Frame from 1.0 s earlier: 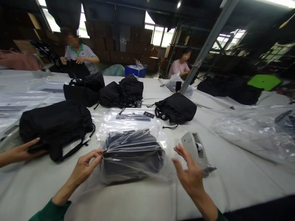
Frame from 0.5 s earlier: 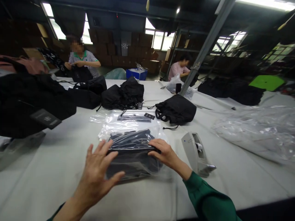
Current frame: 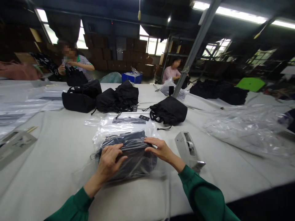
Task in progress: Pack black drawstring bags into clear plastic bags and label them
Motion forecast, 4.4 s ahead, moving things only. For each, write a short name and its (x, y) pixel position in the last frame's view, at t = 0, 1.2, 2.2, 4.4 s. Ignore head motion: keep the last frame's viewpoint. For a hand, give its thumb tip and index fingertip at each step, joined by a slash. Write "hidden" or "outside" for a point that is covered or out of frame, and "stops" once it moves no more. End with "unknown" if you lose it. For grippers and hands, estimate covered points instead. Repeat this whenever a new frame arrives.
left hand: (124, 154)/(122, 154) (122, 155)/(122, 151) (122, 152)/(122, 152) (124, 152)/(127, 150)
right hand: (145, 149)/(143, 142) (207, 163)/(205, 167) (203, 174)/(202, 176) (143, 141)/(144, 142)

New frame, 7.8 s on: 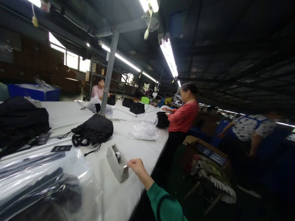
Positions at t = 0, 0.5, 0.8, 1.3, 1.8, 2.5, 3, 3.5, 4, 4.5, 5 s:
black drawstring bag in clear plastic bag: hidden hidden hidden outside outside outside outside outside outside (13, 213) outside
right hand: (127, 163)/(128, 167) (127, 171)/(127, 177) (130, 174)/(129, 179) outside outside outside outside outside (18, 211)/(18, 197) (63, 180)/(60, 178) outside

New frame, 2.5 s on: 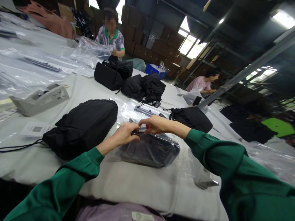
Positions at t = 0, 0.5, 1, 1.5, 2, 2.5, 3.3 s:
black drawstring bag in clear plastic bag: (148, 149) (146, 147) (150, 146) (149, 146) (168, 146) (150, 168) (148, 165)
left hand: (139, 137)/(138, 132) (139, 139)/(138, 131) (114, 137)/(113, 139) (124, 157)/(124, 153) (157, 158)/(148, 137) (164, 184)/(180, 183) (121, 170)/(120, 155)
right hand: (145, 133)/(139, 129) (146, 136)/(145, 132) (150, 142)/(147, 131) (160, 144)/(160, 136) (188, 153)/(179, 146) (162, 218)/outside (170, 174)/(170, 158)

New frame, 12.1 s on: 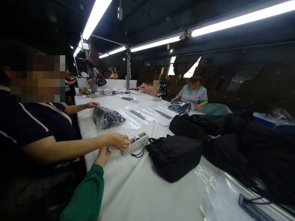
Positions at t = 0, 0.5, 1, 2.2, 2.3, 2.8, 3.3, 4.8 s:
strip of barcode labels with yellow backing: (112, 149) (108, 188) hidden hidden hidden outside outside hidden
left hand: (126, 137)/(125, 138) (112, 182)/(115, 181) unknown

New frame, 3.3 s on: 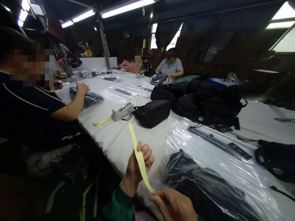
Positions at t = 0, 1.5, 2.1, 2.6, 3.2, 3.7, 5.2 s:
strip of barcode labels with yellow backing: (140, 158) (198, 190) (204, 192) (220, 196) (229, 214) (242, 212) outside
left hand: (143, 144)/(139, 152) (197, 209)/(193, 178) (205, 198)/(211, 204) (217, 211)/(231, 219) (220, 218)/(225, 197) outside outside
right hand: (154, 191)/(157, 204) (203, 199)/(206, 190) (216, 208)/(212, 203) outside/(232, 215) outside outside outside

